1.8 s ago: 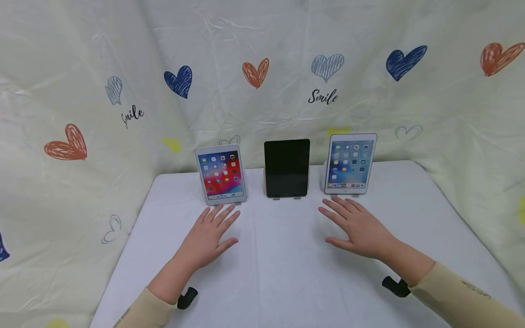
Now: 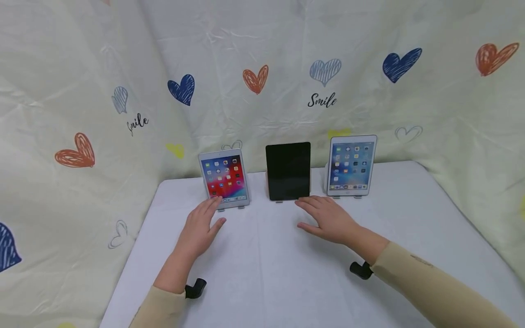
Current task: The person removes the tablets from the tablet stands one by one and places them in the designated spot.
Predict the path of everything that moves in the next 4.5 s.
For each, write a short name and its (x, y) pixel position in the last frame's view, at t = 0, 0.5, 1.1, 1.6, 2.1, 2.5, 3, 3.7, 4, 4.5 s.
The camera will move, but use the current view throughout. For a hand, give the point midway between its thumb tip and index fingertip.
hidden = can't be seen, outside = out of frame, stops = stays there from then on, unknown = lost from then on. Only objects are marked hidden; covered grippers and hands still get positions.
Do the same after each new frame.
left hand: (230, 210) (225, 203) (220, 198) unknown
right hand: (304, 215) (293, 207) (283, 202) (277, 198) (268, 195) (263, 192) (258, 185) (251, 178) stops

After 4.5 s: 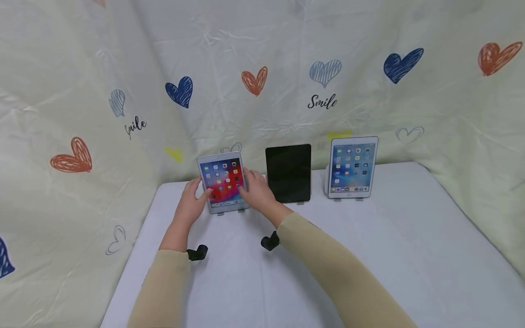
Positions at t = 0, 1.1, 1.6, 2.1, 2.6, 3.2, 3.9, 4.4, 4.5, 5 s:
white tablet with red wallpaper: (224, 181) (222, 184) (221, 186) (224, 188) (229, 192) (231, 198) (229, 212) (228, 223) (227, 225) (224, 235)
left hand: (212, 182) (206, 184) (206, 186) (208, 188) (211, 190) (212, 194) (210, 204) (209, 215) (208, 217) (205, 226)
right hand: (248, 178) (249, 177) (250, 178) (254, 179) (259, 182) (260, 187) (258, 199) (256, 209) (255, 211) (252, 220)

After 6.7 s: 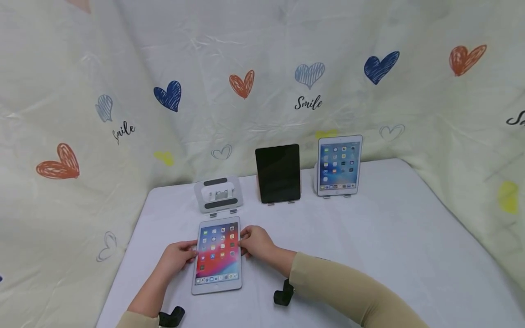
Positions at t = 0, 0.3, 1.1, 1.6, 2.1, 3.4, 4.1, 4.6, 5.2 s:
left hand: (203, 248) (204, 248) (203, 250) (204, 251) (203, 252) (203, 240) (222, 221) (237, 214) (249, 208)
right hand: (244, 241) (245, 241) (246, 244) (247, 243) (247, 243) (255, 235) (272, 217) (293, 208) (319, 202)

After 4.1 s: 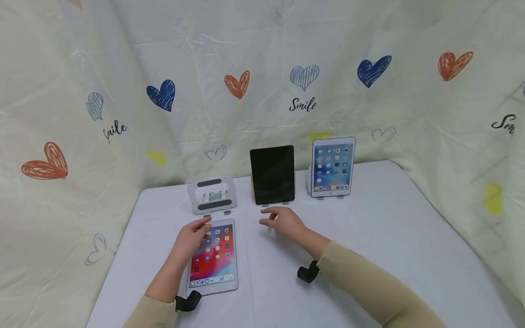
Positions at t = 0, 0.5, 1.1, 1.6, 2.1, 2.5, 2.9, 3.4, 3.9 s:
left hand: (216, 223) (231, 215) (243, 209) (248, 201) (255, 188) (259, 176) stops
right hand: (267, 218) (287, 209) (313, 203) (314, 194) (307, 183) (302, 174) (300, 167) stops

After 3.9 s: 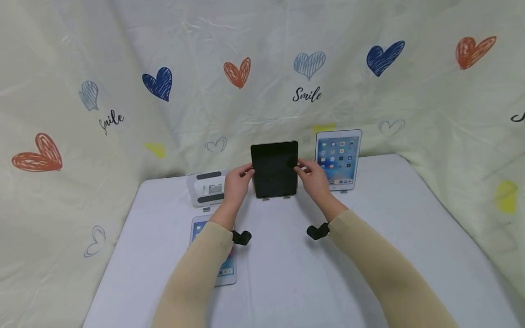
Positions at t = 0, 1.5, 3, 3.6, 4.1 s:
black tablet: (275, 169) (275, 169) (276, 177) (277, 186) (278, 194)
left hand: (260, 166) (260, 166) (260, 173) (262, 181) (262, 188)
right hand: (303, 163) (303, 162) (305, 169) (307, 176) (308, 183)

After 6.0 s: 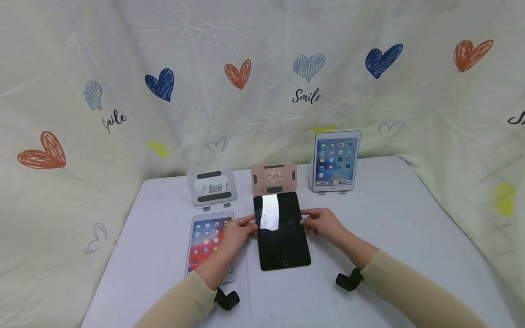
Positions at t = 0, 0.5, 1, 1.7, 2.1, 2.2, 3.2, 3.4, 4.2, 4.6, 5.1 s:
left hand: (264, 221) (265, 226) (267, 231) (267, 235) (267, 235) (267, 235) (267, 234) (267, 234) (267, 225) (275, 218) (285, 210)
right hand: (308, 218) (309, 224) (309, 225) (308, 227) (308, 229) (308, 229) (308, 228) (308, 228) (314, 220) (319, 217) (327, 208)

